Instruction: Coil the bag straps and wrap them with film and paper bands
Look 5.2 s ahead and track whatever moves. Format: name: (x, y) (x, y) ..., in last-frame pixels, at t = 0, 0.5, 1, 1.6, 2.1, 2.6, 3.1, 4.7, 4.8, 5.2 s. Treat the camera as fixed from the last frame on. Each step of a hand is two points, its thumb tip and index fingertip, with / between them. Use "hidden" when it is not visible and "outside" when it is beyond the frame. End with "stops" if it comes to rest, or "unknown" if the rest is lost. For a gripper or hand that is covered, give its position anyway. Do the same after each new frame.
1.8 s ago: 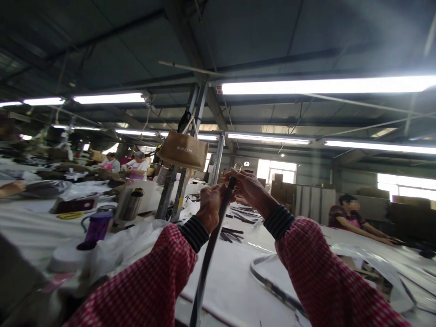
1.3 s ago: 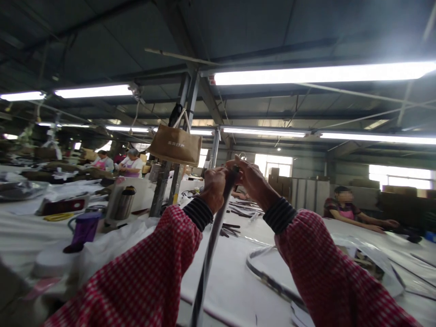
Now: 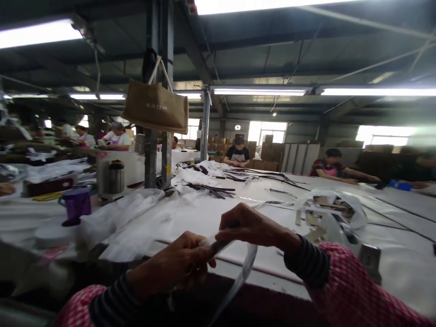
dark bag strap in translucent film sleeve: (235, 243) (240, 238) (237, 221) (208, 255) (221, 249) (223, 254) (211, 258) (309, 181) (343, 172) (358, 201)
left hand: (216, 244)/(213, 266) (217, 253)/(211, 270) (211, 222)/(212, 239) (214, 219)/(216, 220) (211, 256)/(217, 254) (196, 284)/(202, 318) (213, 230)/(218, 229) unknown
right hand: (217, 239)/(224, 240) (235, 250)/(230, 240) (232, 216)/(230, 221) (208, 269)/(203, 293) (232, 262)/(235, 287) (245, 235)/(245, 254) (215, 276)/(219, 309) (396, 187)/(387, 198) outside outside

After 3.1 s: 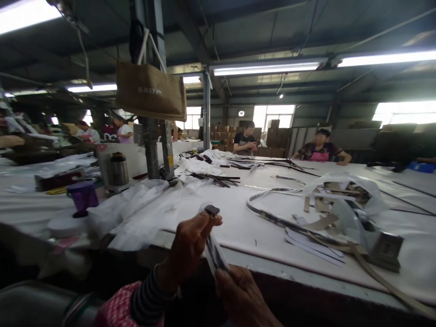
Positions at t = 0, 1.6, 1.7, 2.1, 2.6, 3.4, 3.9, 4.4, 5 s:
dark bag strap in translucent film sleeve: (215, 250) (330, 165) (379, 152) (386, 187) (368, 235) (386, 263) (385, 286) (382, 276) (363, 281)
right hand: (219, 269)/(224, 300) outside outside outside outside (395, 301)/(355, 300) outside/(407, 315) (390, 285)/(363, 255) outside

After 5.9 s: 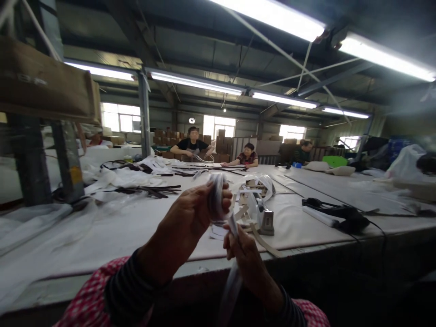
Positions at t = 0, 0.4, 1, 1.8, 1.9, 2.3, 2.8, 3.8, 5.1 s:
dark bag strap in translucent film sleeve: (219, 200) (192, 189) (167, 240) (171, 234) (171, 236) (170, 233) (167, 243) (171, 233) (182, 227)
left hand: (216, 181)/(226, 183) (200, 197)/(203, 197) (173, 249)/(166, 252) (174, 216)/(171, 239) (174, 214)/(172, 239) (171, 217)/(175, 223) (165, 257)/(169, 247) (168, 240)/(172, 235) (179, 230)/(173, 239)
right hand: (230, 231)/(223, 228) (188, 242)/(182, 241) (187, 248)/(188, 244) (174, 229)/(178, 235) (174, 229)/(180, 235) (179, 233)/(178, 232) (167, 260)/(165, 245) (175, 238)/(175, 237) (262, 243)/(262, 241)

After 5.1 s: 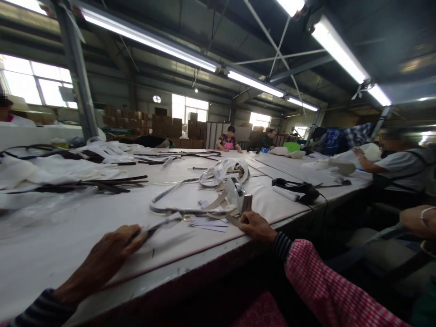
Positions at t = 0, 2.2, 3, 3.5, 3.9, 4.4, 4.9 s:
dark bag strap in translucent film sleeve: (151, 228) (137, 219) (136, 221) (133, 221) (133, 219) (134, 223) (134, 227)
tan and white paper band: (234, 221) (179, 197) (151, 217) (153, 214) (151, 214) (154, 224) (152, 234)
left hand: (146, 233)/(138, 245) (127, 211)/(137, 206) (130, 212)/(141, 207) (128, 212)/(139, 207) (126, 212)/(135, 207) (131, 212)/(140, 215) (132, 215)/(134, 226)
right hand: (242, 227)/(242, 225) (178, 196)/(183, 204) (158, 219)/(160, 223) (159, 217)/(161, 220) (156, 217)/(157, 218) (144, 217)/(143, 223) (145, 228)/(146, 231)

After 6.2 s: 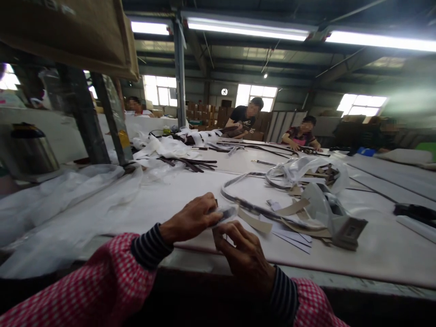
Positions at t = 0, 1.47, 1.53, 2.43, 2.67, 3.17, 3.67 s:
dark bag strap in translucent film sleeve: (223, 216) (219, 231) (218, 231) (213, 222) stops
left hand: (225, 215)/(216, 221) (220, 220)/(223, 213) (220, 222)/(221, 211) (220, 232)/(220, 229) (220, 232)/(218, 235) (214, 238)/(218, 232) (217, 236)/(217, 230)
right hand: (226, 243)/(212, 244) (217, 232)/(220, 231) (217, 231)/(221, 231) unknown

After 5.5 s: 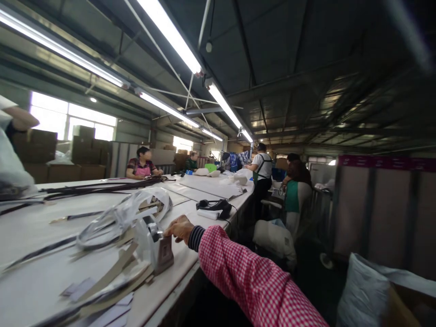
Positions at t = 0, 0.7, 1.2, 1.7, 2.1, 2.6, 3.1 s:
piece of clear tape: hidden (169, 244) (167, 240) (125, 276) hidden hidden hidden
right hand: (160, 233)/(166, 233) (168, 239)/(174, 241) (164, 246)/(172, 245) (116, 282)/(130, 283) unknown

